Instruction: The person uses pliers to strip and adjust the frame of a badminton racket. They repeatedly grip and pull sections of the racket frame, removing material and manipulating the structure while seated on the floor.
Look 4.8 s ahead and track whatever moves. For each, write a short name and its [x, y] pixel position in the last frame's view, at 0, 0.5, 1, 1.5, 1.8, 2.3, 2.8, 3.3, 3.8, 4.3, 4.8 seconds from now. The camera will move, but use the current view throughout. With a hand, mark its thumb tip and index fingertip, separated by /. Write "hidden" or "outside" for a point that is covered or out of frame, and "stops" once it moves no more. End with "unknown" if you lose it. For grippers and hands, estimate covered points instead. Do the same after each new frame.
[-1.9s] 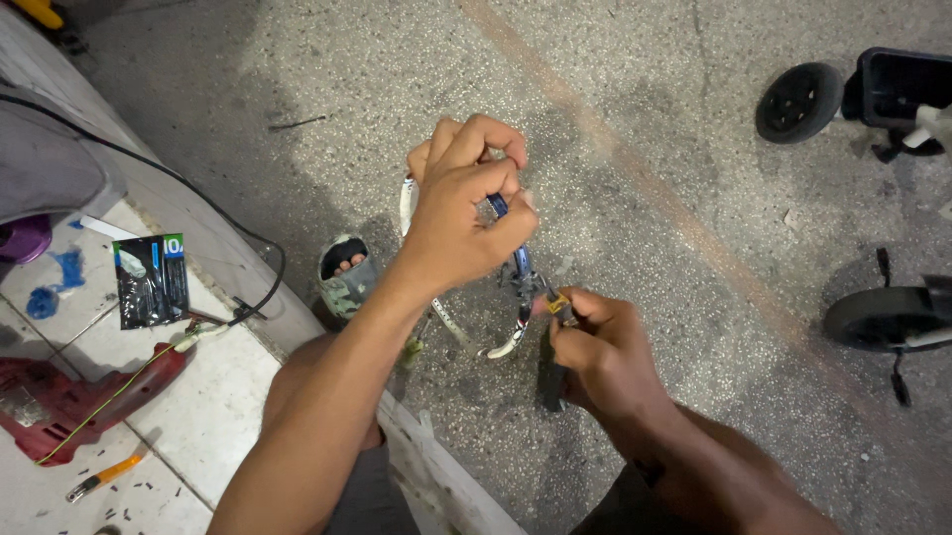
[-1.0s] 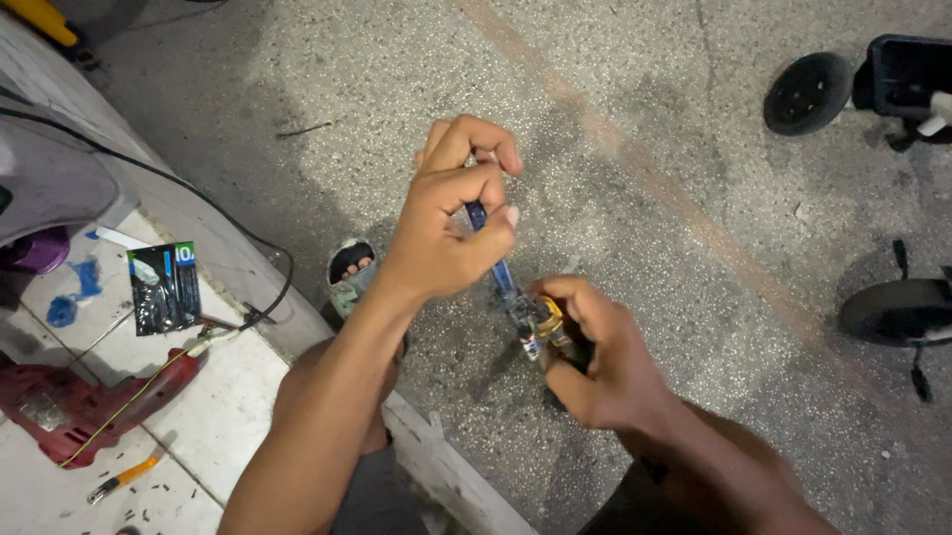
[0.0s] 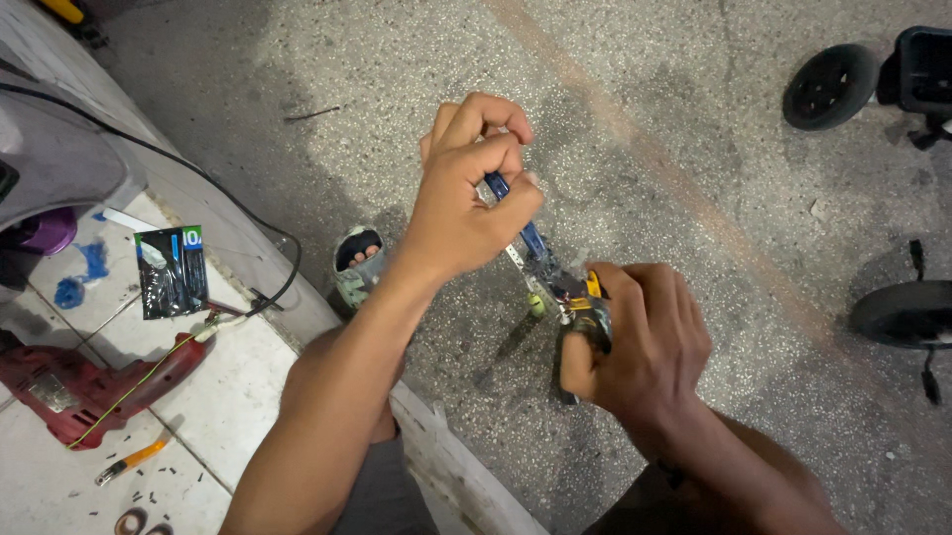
yellow and black pliers: [588, 302] [592, 288] [582, 286] [589, 283] [576, 292] [588, 289] [585, 281] [574, 298] [608, 279] [574, 259] [627, 270]
left hand: [526, 181]/[503, 197] [528, 174]/[505, 193] [514, 170]/[496, 189] [521, 172]/[503, 190] [515, 170]/[494, 189] [518, 174]/[495, 190] [511, 167]/[491, 186] [514, 170]/[488, 189] [527, 172]/[507, 187] [518, 177]/[500, 189] [518, 179]/[504, 192]
right hand: [594, 323]/[596, 275] [589, 316]/[596, 262] [591, 312]/[582, 264] [594, 318]/[577, 254] [578, 323]/[575, 266] [597, 330]/[563, 317] [589, 320]/[581, 268] [582, 320]/[567, 273] [593, 334]/[586, 310] [575, 312]/[565, 281] [632, 302]/[630, 248]

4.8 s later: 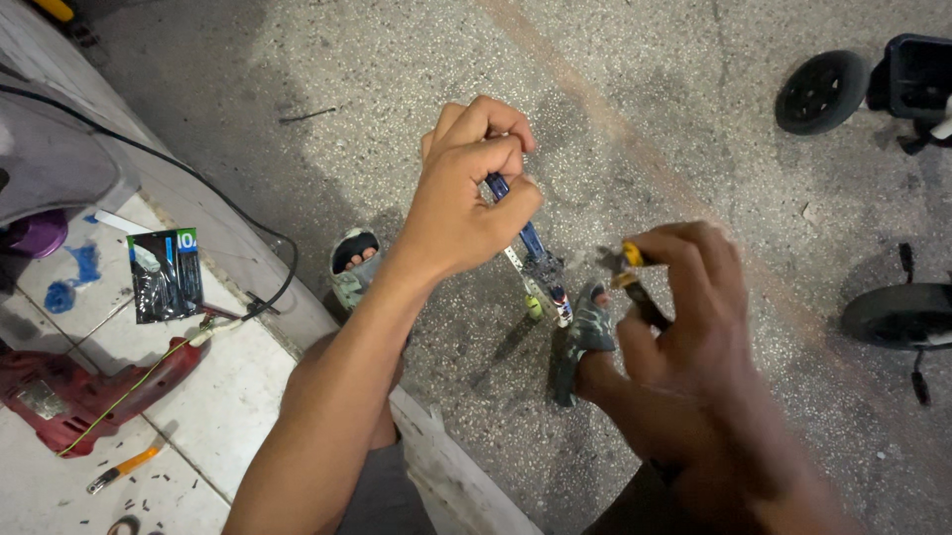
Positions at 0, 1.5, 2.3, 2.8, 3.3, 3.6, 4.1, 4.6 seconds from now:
blue and white badminton racket with green grip: [535, 260] [524, 226] [164, 504] [235, 449] [126, 458] [170, 490] [192, 517] [189, 505]
yellow and black pliers: [631, 275] [641, 240] [309, 335] [280, 383] [188, 359] [200, 399] [198, 441] [207, 438]
left hand: [523, 184]/[508, 197] [452, 187]/[445, 230] outside outside outside outside outside outside
right hand: [636, 307]/[634, 253] [597, 220]/[609, 240] [285, 366]/[313, 332] [269, 414]/[272, 387] [174, 390]/[171, 374] [180, 436]/[207, 408] [208, 464]/[195, 450] [205, 468]/[217, 443]

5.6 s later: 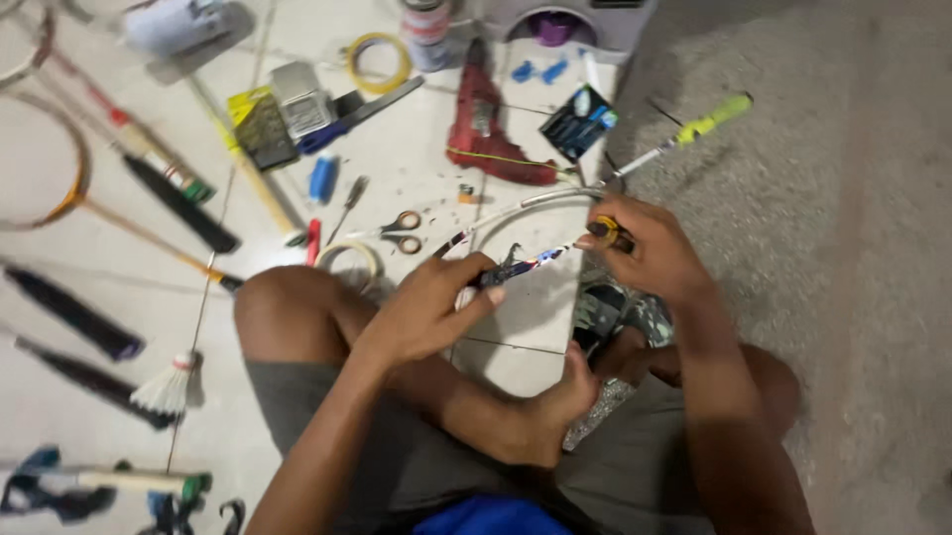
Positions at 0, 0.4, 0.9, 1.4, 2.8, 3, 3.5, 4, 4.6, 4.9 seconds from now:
blue and white badminton racket with green grip: [543, 238] [570, 227] [617, 228] [622, 233] [602, 229] [600, 224] [607, 227] [600, 217] [595, 226] [597, 227]
yellow and black pliers: [607, 232] [619, 212] [704, 219] [658, 325] [625, 308] [615, 307] [598, 308] [638, 301] [628, 295] [630, 296]
left hand: [496, 294]/[497, 282] [513, 302]/[529, 281] [580, 285]/[561, 299] [602, 304]/[587, 310] [599, 302]/[563, 313] [594, 295]/[574, 318] [587, 293]/[563, 321] [591, 295]/[552, 311] [588, 299]/[555, 304] [591, 303]/[556, 308]
right hand: [594, 235]/[589, 223] [592, 212]/[596, 201] [672, 203]/[688, 191] [661, 348]/[653, 292] [634, 321]/[619, 279] [611, 319]/[609, 280] [585, 315]/[581, 291] [619, 326]/[648, 269] [626, 328]/[636, 269] [631, 323]/[639, 264]

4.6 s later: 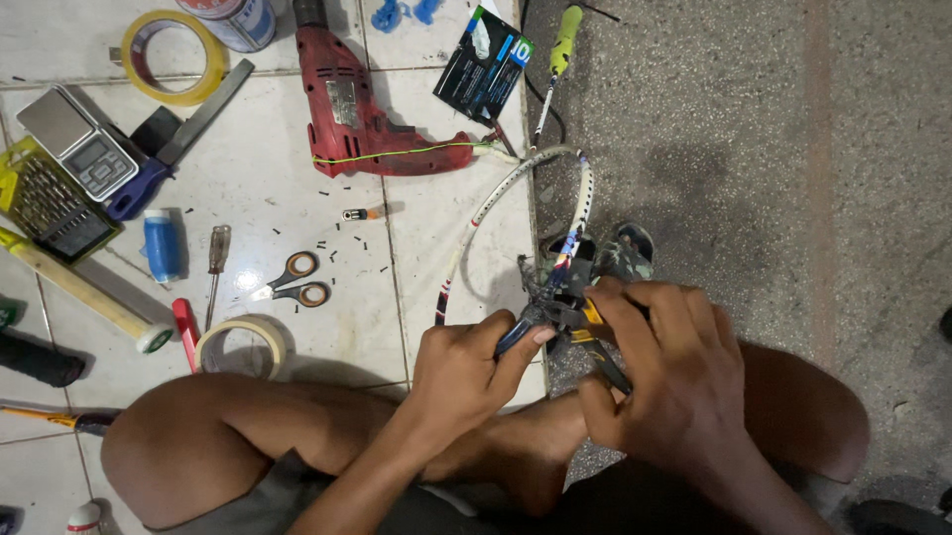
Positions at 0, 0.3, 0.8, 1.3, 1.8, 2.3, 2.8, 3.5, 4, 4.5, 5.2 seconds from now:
blue and white badminton racket with green grip: [528, 230] [531, 231] [533, 236] [535, 238] [527, 231] [527, 229] [533, 235] [528, 235] [538, 233] [547, 232] [547, 230]
yellow and black pliers: [591, 330] [593, 337] [599, 340] [604, 351] [590, 337] [582, 333] [603, 340] [599, 348] [573, 332] [553, 335] [606, 335]
left hand: [542, 336]/[503, 347] [547, 340]/[506, 352] [553, 343]/[512, 353] [571, 364]/[518, 358] [561, 351]/[515, 354] [554, 345]/[505, 359] [565, 358]/[519, 358] [565, 356]/[522, 355] [551, 339]/[533, 366] [536, 327]/[501, 367] [537, 332]/[500, 358]
right hand: [597, 375]/[593, 292] [603, 372]/[596, 290] [609, 377]/[600, 296] [609, 395]/[602, 298] [597, 350]/[592, 284] [576, 352]/[586, 335] [604, 378]/[603, 285] [598, 379]/[606, 319] [563, 349]/[578, 370] [549, 369]/[563, 375] [618, 375]/[608, 308]

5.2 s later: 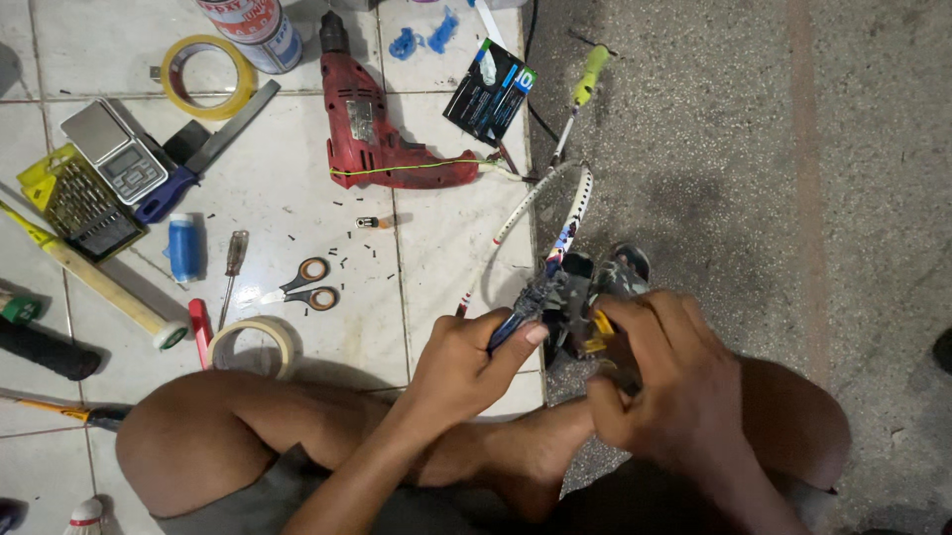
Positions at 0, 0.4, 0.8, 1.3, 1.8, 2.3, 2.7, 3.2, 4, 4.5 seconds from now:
yellow and black pliers: [599, 334] [601, 352] [607, 355] [600, 351] [584, 335] [563, 327] [615, 339] [620, 350] [592, 332] [561, 322]
left hand: [535, 333]/[500, 358] [554, 352]/[524, 354] [571, 354]/[547, 349] [563, 344]/[532, 349] [556, 319]/[538, 347] [541, 312]/[528, 350] [549, 332]/[517, 339] [576, 359]/[551, 348] [562, 321]/[526, 355] [543, 304]/[514, 357]
right hand: [610, 372]/[601, 309] [604, 388]/[601, 309] [617, 383]/[604, 311] [609, 366]/[598, 331] [582, 360]/[568, 346] [559, 363]/[555, 370] [623, 363]/[600, 302] [619, 389]/[618, 317] [590, 358]/[581, 345] [558, 343]/[552, 346]

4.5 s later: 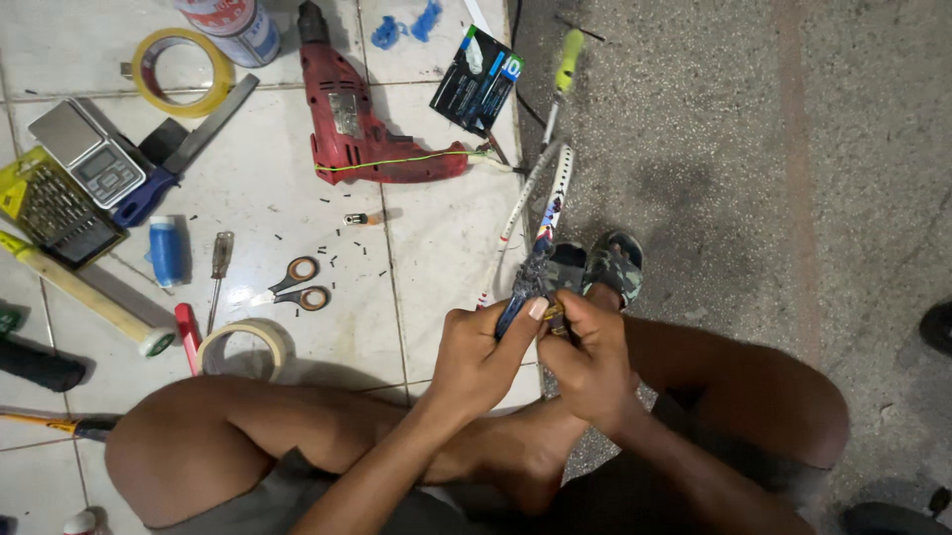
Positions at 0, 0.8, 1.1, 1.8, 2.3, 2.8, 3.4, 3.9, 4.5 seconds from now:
blue and white badminton racket with green grip: [538, 226] [536, 248] [530, 275] [540, 272] [633, 213] [806, 174] [753, 198] [699, 233] [676, 239]
yellow and black pliers: [556, 315] [610, 313] [622, 272] [594, 272] [733, 204] [925, 191] [872, 206] [812, 225] [831, 217]
camouflage slide sandal: [562, 273] [562, 273] [562, 273] [562, 273] [562, 273] [573, 313] [510, 323] [608, 382] [608, 382]
left hand: [537, 298]/[510, 352] [513, 326]/[453, 341] [515, 346]/[449, 348] [522, 308]/[522, 300] [609, 356]/[606, 350] [576, 259]/[574, 232] [527, 345]/[525, 342] [643, 283]/[605, 236] [634, 276]/[641, 247]
right hand: [553, 337]/[548, 340] [595, 341]/[575, 303] [588, 260]/[581, 234] [555, 284]/[560, 273] [682, 203]/[695, 203] [879, 167]/[890, 188] [821, 194]/[827, 199] [751, 222]/[766, 218] [778, 216]/[769, 225]

